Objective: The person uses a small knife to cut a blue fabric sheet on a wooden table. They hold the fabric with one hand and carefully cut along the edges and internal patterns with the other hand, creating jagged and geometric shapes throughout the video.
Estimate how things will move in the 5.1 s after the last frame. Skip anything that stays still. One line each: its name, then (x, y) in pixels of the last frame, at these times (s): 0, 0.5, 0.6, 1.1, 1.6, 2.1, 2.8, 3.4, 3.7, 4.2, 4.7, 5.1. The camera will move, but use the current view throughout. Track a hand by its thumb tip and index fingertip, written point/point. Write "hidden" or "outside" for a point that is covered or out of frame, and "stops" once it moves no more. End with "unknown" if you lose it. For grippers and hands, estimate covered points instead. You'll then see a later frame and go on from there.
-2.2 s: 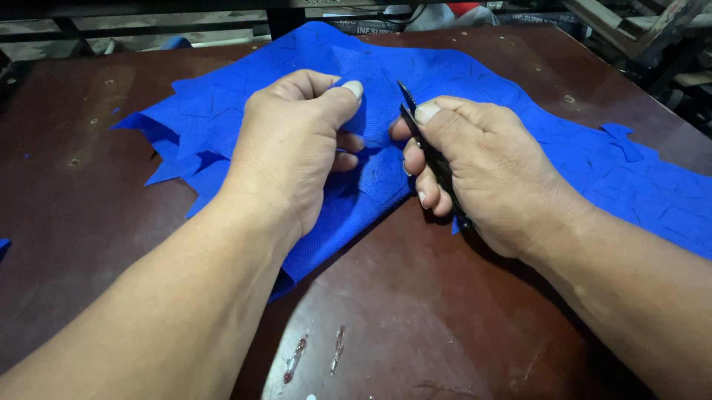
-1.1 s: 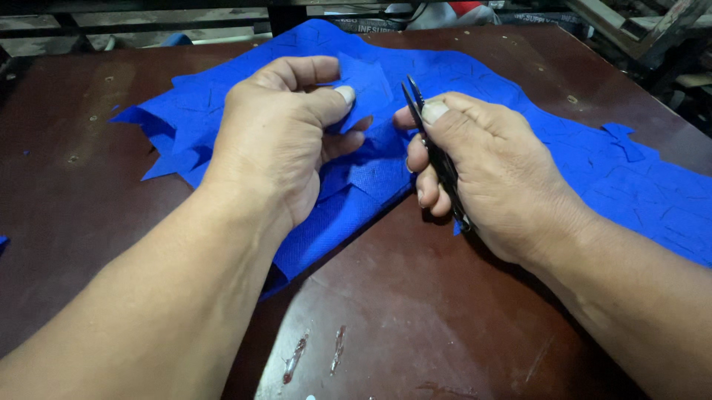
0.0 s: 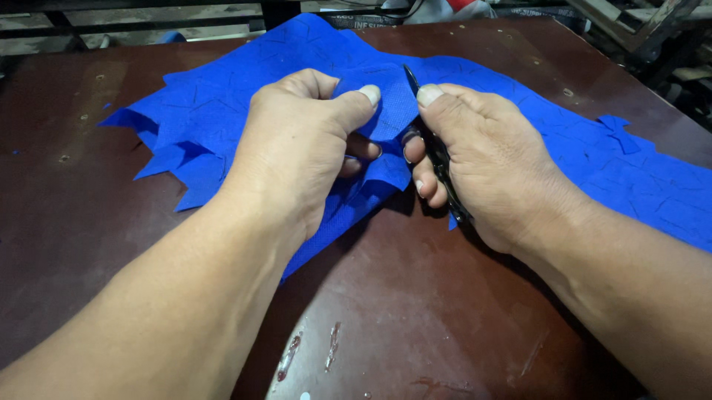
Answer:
blue fabric sheet: (387, 122) (390, 123) (390, 122) (391, 120) (397, 139) (369, 121) (371, 123) (374, 124) (379, 125) (390, 131) stops
small black snips: (436, 150) (437, 151) (438, 150) (443, 144) (457, 128) (431, 153) (427, 156) (428, 155) (430, 155) (432, 152) (438, 151) (457, 141)
left hand: (379, 90)/(357, 105) (384, 93)/(357, 107) (384, 94)/(357, 109) (377, 90)/(358, 103) (411, 114)/(373, 111) (357, 74)/(339, 94) (365, 82)/(346, 100) (377, 90)/(350, 104) (382, 92)/(356, 106) (396, 106)/(371, 113) (377, 118)/(368, 95) (374, 139)/(376, 83)
right hand: (424, 90)/(414, 128) (422, 90)/(423, 126) (419, 89)/(424, 126) (434, 82)/(417, 110) (410, 113)/(431, 104) (410, 102)/(380, 129) (404, 105)/(392, 137) (403, 101)/(401, 138) (408, 106)/(414, 141) (409, 100)/(418, 133) (418, 95)/(408, 124) (451, 63)/(416, 97)

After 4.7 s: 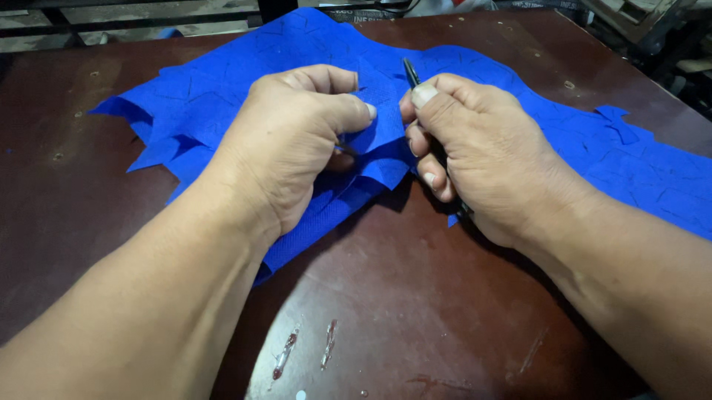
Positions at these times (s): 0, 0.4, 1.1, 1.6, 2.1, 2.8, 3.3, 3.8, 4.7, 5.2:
blue fabric sheet: (386, 122) (388, 122) (388, 122) (374, 116) (359, 114) (363, 114) (364, 115) (366, 113) (371, 122) (360, 118)
small black snips: (436, 144) (455, 134) (459, 122) (444, 135) (416, 155) (417, 152) (417, 153) (419, 152) stops
left hand: (373, 111)/(364, 89) (370, 133)/(372, 76) (373, 88)/(356, 98) (343, 67)/(328, 91) (338, 62)/(328, 82) (348, 67)/(338, 87) (348, 68)/(338, 91) (355, 69)/(345, 91) (379, 96)/(350, 92) (303, 60)/(301, 68)
right hand: (415, 87)/(405, 117) (448, 54)/(413, 90) (408, 112)/(432, 101) (433, 73)/(389, 105) (393, 101)/(373, 140) (391, 103)/(379, 137) (389, 106)/(383, 139) (393, 103)/(381, 136) (392, 101)/(389, 133) (398, 102)/(373, 142)

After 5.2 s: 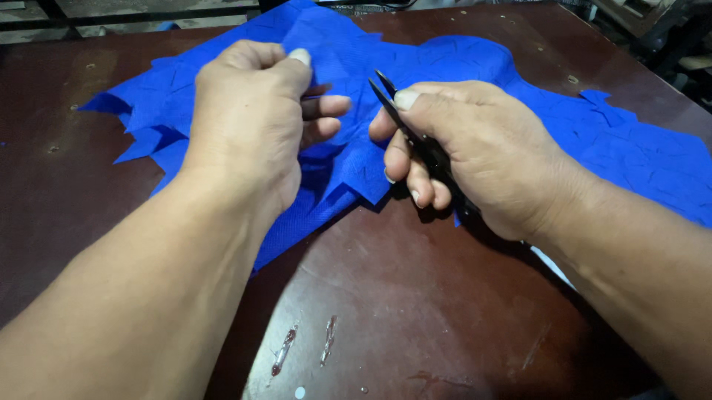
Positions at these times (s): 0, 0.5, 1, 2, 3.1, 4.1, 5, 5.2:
blue fabric sheet: (360, 111) (358, 108) (361, 108) (367, 110) (367, 111) (378, 92) (381, 92) (369, 106)
left hand: (303, 50)/(301, 59) (329, 65)/(337, 55) (345, 60)/(348, 66) (349, 69)/(349, 63) (351, 71)/(350, 58) (369, 79)/(350, 70) (370, 71)/(362, 78) (349, 71)/(336, 57)
right hand: (400, 93)/(374, 135) (393, 98)/(372, 141) (388, 99)/(375, 141) (392, 99)/(380, 135) (391, 106)/(382, 137) (399, 92)/(404, 142) (395, 93)/(394, 133) (400, 93)/(384, 128)

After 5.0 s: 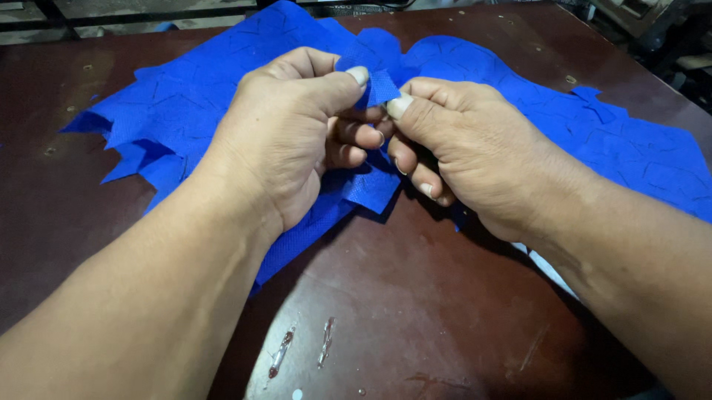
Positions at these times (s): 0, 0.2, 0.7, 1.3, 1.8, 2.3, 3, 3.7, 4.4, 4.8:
blue fabric sheet: (378, 93) (367, 107) (366, 108) (367, 107) (371, 111) (362, 113) (370, 114) (370, 114) (373, 122) (374, 121)
left hand: (367, 71)/(359, 79) (346, 72)/(332, 58) (357, 74)/(339, 78) (356, 81)/(346, 79) (371, 82)/(346, 97) (347, 76)/(329, 82) (370, 88)/(346, 103) (368, 90)/(343, 103) (378, 90)/(353, 106) (377, 92)/(357, 104)
right hand: (392, 94)/(391, 134) (397, 94)/(381, 129) (395, 93)/(375, 132) (395, 94)/(376, 132) (393, 95)/(380, 129) (394, 94)/(379, 130) (390, 96)/(380, 129) (387, 96)/(382, 130) stops

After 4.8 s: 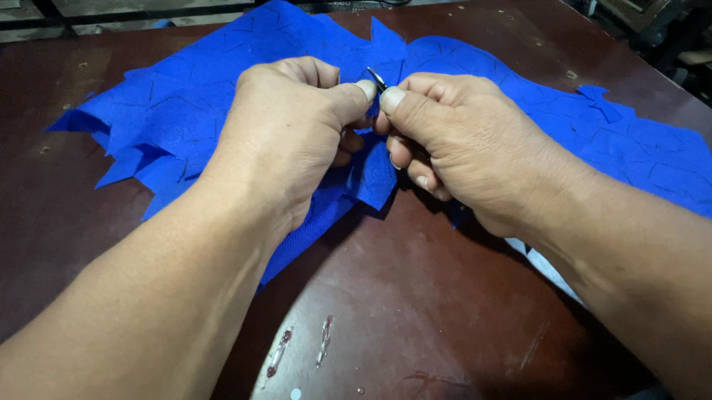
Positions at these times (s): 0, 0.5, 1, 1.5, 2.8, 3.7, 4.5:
blue fabric sheet: (372, 118) (365, 107) (355, 105) (361, 109) (367, 105) stops
left hand: (375, 88)/(355, 101) (353, 88)/(323, 89) (325, 79)/(327, 72) (359, 69)/(344, 80) (362, 67)/(347, 89) (362, 69)/(350, 99) (361, 72)/(349, 97)
right hand: (386, 94)/(384, 127) (398, 84)/(382, 122) (392, 85)/(375, 129) (388, 90)/(376, 131) (393, 84)/(391, 155) (396, 83)/(393, 131) (387, 94)/(400, 139)

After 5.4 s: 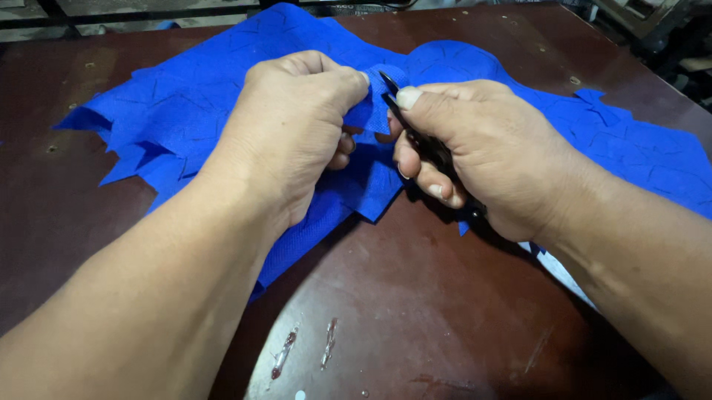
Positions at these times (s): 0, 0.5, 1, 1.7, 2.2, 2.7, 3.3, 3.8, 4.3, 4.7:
small black snips: (429, 148) (428, 148) (428, 148) (429, 146) (429, 145) (427, 148) (449, 137) (441, 142) stops
left hand: (359, 83)/(349, 97) (366, 80)/(350, 98) (367, 80)/(355, 99) (373, 81)/(355, 100) (362, 79)/(348, 93) (376, 85)/(361, 100) (362, 82)/(350, 62) (357, 75)/(347, 62) (362, 71)/(330, 63) (368, 83)/(346, 65)
right hand: (400, 96)/(396, 136) (394, 93)/(408, 146) (394, 97)/(410, 138) (396, 91)/(405, 138) (397, 87)/(395, 133) (392, 91)/(409, 154) (438, 68)/(408, 107) (424, 79)/(396, 111) (416, 81)/(391, 117) (415, 83)/(392, 116)

